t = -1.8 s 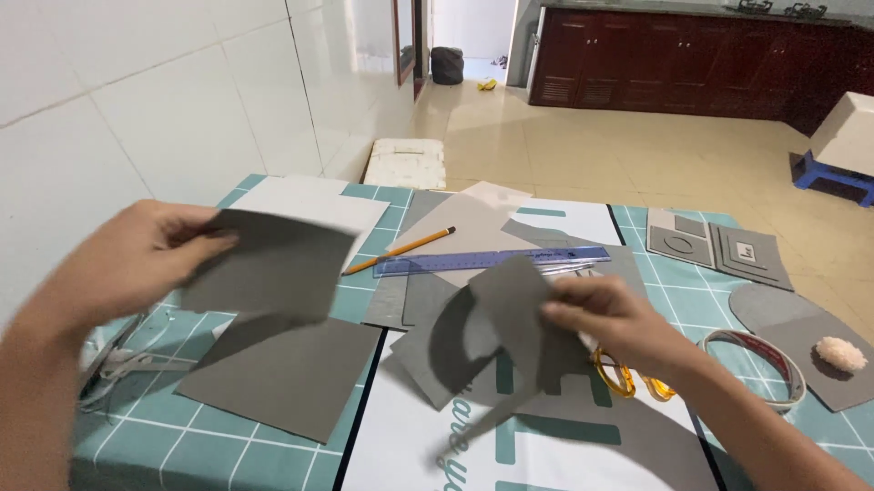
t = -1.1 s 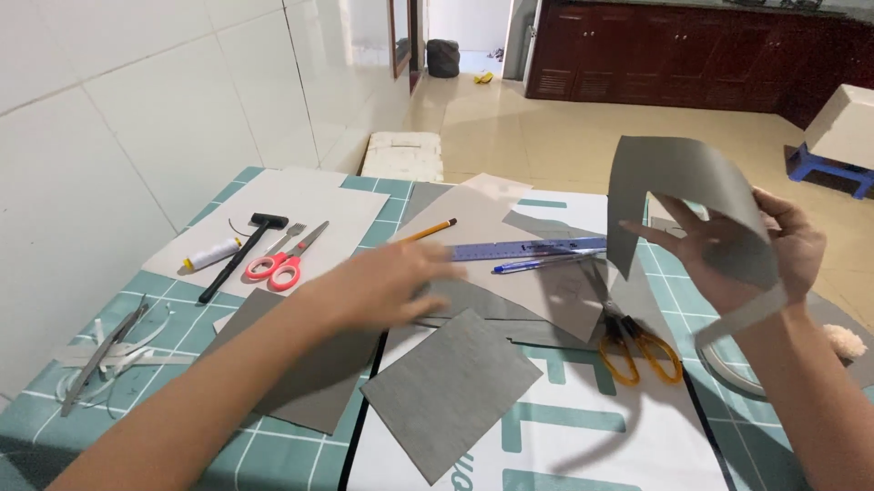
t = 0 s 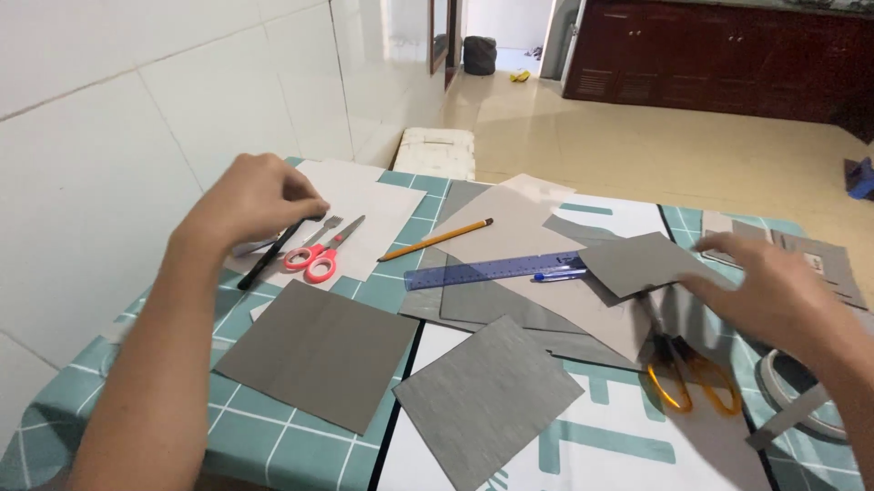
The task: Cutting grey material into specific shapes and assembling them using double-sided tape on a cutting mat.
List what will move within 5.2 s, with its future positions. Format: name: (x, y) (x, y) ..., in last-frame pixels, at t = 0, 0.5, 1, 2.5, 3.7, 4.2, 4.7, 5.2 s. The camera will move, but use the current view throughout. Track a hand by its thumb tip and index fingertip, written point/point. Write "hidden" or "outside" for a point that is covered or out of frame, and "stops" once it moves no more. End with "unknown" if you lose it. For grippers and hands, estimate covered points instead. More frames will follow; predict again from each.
orange-handled scissors: (672, 352) (672, 352) (672, 352) hidden (669, 354) (736, 392) (596, 295) (585, 349)
white double-sided tape strip: hidden hidden outside (506, 347) (548, 274) (535, 267) (516, 248) (529, 249)
left hand: (322, 208)/(320, 220) (182, 322)/(182, 315) outside (543, 307)/(525, 343) (538, 291)/(547, 249) (530, 270)/(533, 245) (507, 234)/(477, 220) (516, 242)/(475, 240)
right hand: (682, 278)/(695, 251) (615, 305)/(612, 273) (607, 299)/(606, 267) (571, 336)/(563, 312) (651, 381)/(669, 309) (742, 441)/(740, 389) (598, 329)/(609, 281) (569, 359)/(542, 341)

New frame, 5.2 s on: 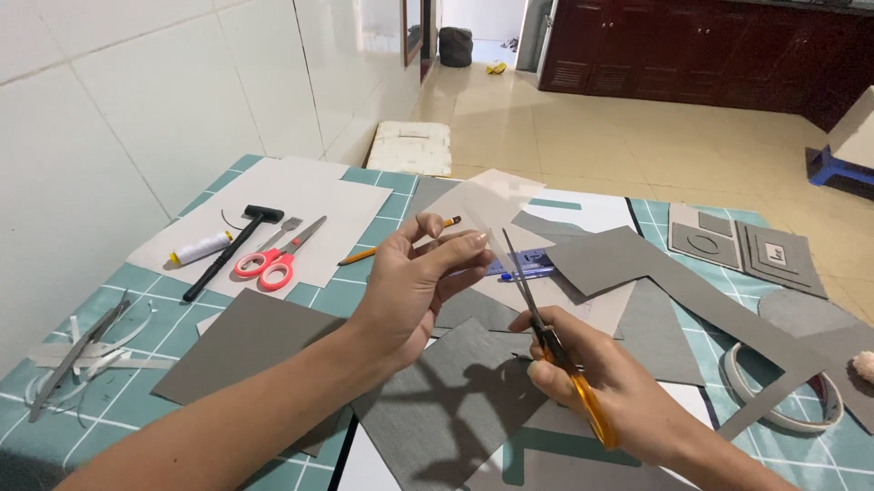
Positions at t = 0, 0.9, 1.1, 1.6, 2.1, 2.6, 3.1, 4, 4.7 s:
left hand: (475, 238)/(434, 237) (481, 252)/(440, 251) (483, 253)/(442, 251) (481, 252)/(440, 252) (480, 254)/(438, 252) (483, 253)/(436, 250) (483, 253)/(438, 254) (492, 253)/(440, 253) (498, 256)/(438, 251)
right hand: (530, 356)/(507, 338) (521, 362)/(506, 335) (520, 367)/(508, 336) (517, 365)/(506, 333) (521, 358)/(509, 340) (514, 361)/(511, 349) (511, 367)/(511, 355) (531, 364)/(511, 354) (533, 368)/(509, 351)

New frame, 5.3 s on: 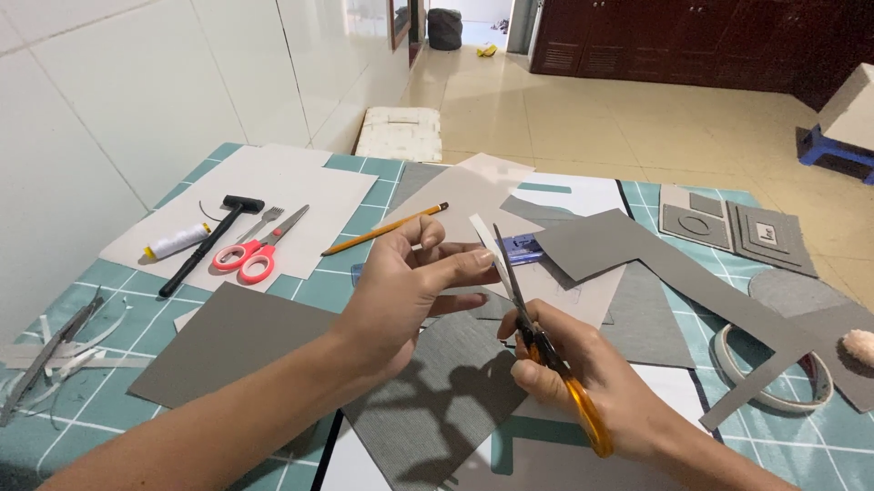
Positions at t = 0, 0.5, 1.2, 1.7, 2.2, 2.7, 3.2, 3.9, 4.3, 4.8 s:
orange-handled scissors: (537, 341) (538, 344) (538, 343) (537, 341) (537, 341) (533, 339) (531, 338) (532, 335) (531, 333) (582, 299)
white double-sided tape strip: (490, 250) (490, 250) (491, 247) (495, 252) (497, 255) (502, 274) (502, 276) (503, 276) (505, 277) (511, 322)
left hand: (488, 255)/(430, 254) (489, 256)/(430, 252) (486, 255)/(427, 253) (488, 267)/(433, 257) (494, 269)/(435, 262) (497, 274)/(436, 268) (496, 276)/(433, 271) (496, 271)/(435, 271) (499, 271)/(437, 272) (514, 325)/(466, 283)
right hand: (514, 357)/(498, 346) (517, 359)/(496, 347) (513, 358)/(497, 348) (511, 355)/(498, 346) (511, 355)/(498, 348) (500, 353)/(489, 336) (497, 355)/(498, 350) (498, 355)/(503, 356) (497, 356)/(515, 364) (540, 318)/(571, 314)

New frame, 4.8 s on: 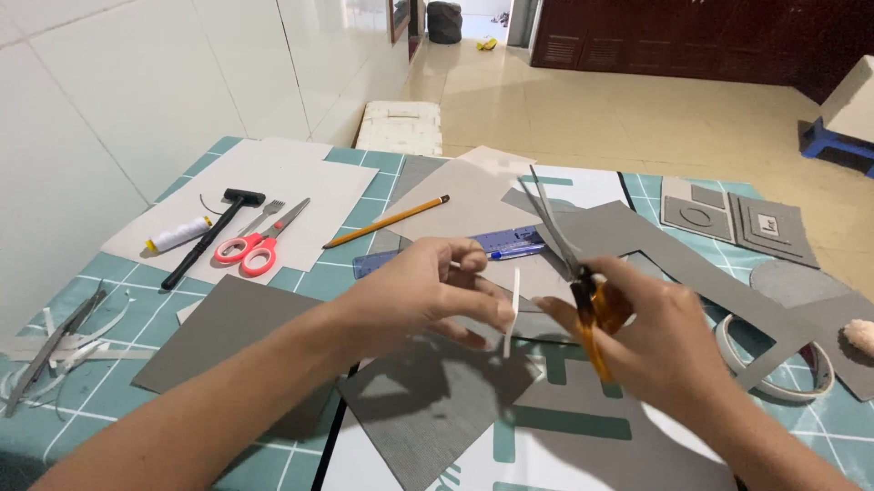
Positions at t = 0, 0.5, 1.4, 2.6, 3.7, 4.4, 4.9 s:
orange-handled scissors: (583, 289) (587, 321) (574, 339) stops
white double-sided tape strip: (512, 312) (505, 383) (510, 397) stops
left hand: (516, 316)/(467, 274) (518, 378)/(491, 336) (522, 392)/(504, 342) (525, 392)/(506, 329) (530, 391)/(502, 323) (529, 392)/(515, 333) (527, 393)/(512, 334)
right hand: (541, 310)/(572, 305) (580, 365)/(587, 309) (555, 334)/(562, 360) (532, 353)/(584, 389) (538, 345)/(582, 386) (533, 354)/(573, 389) (531, 358)/(577, 391)

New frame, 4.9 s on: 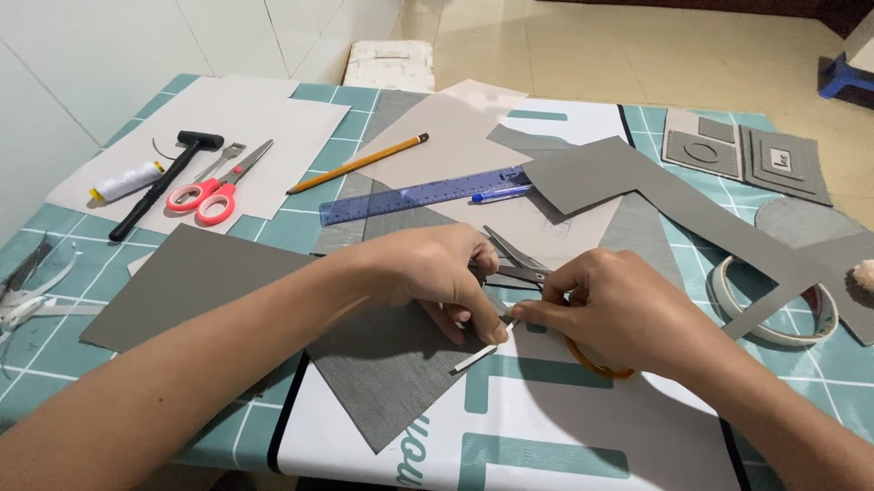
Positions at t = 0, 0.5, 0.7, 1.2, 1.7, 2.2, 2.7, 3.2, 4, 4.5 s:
left hand: (502, 344)/(489, 282) (504, 344)/(467, 275) (504, 346)/(466, 280) (499, 345)/(473, 293) (490, 342)/(467, 293) (492, 344)/(468, 291) (479, 344)/(461, 282) (465, 328)/(458, 326) (464, 373)/(446, 384) (471, 373)/(451, 378)
right hand: (509, 307)/(558, 340) (514, 314)/(577, 337) (520, 312)/(566, 307) (513, 310)/(562, 290) (513, 309)/(566, 292) stops

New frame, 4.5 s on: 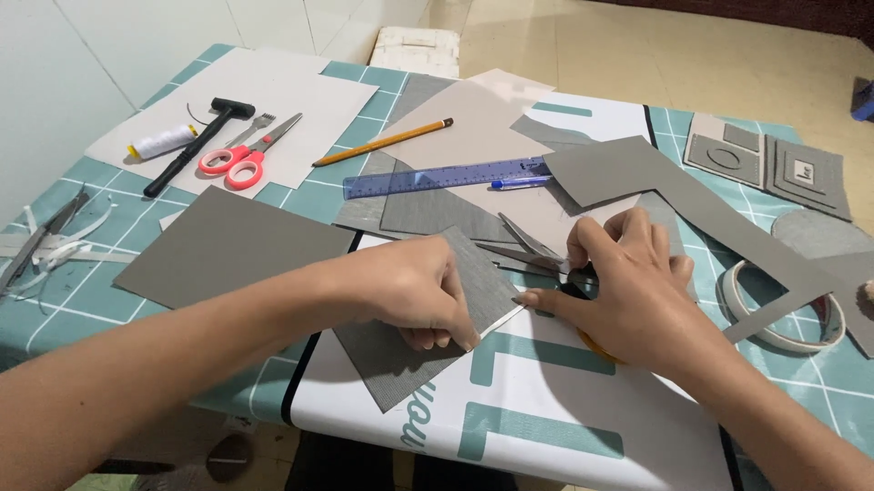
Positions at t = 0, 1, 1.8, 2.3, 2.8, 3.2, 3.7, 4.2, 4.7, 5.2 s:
left hand: (478, 347)/(459, 351) (452, 334)/(444, 368) (463, 341)/(436, 354) (471, 355)/(429, 333) (523, 323)/(472, 300) (482, 359)/(452, 320) (477, 352)/(433, 311) (474, 355)/(431, 316) (480, 323)/(449, 312) (497, 221)/(487, 214)
right hand: (521, 294)/(579, 277) (519, 296)/(582, 276) (519, 296)/(581, 275) (520, 296)/(587, 275) (526, 296)/(588, 278) (522, 298)/(586, 277) (485, 324)/(528, 285) (528, 277)/(573, 263) (567, 255)/(567, 261) (571, 239)/(553, 251)

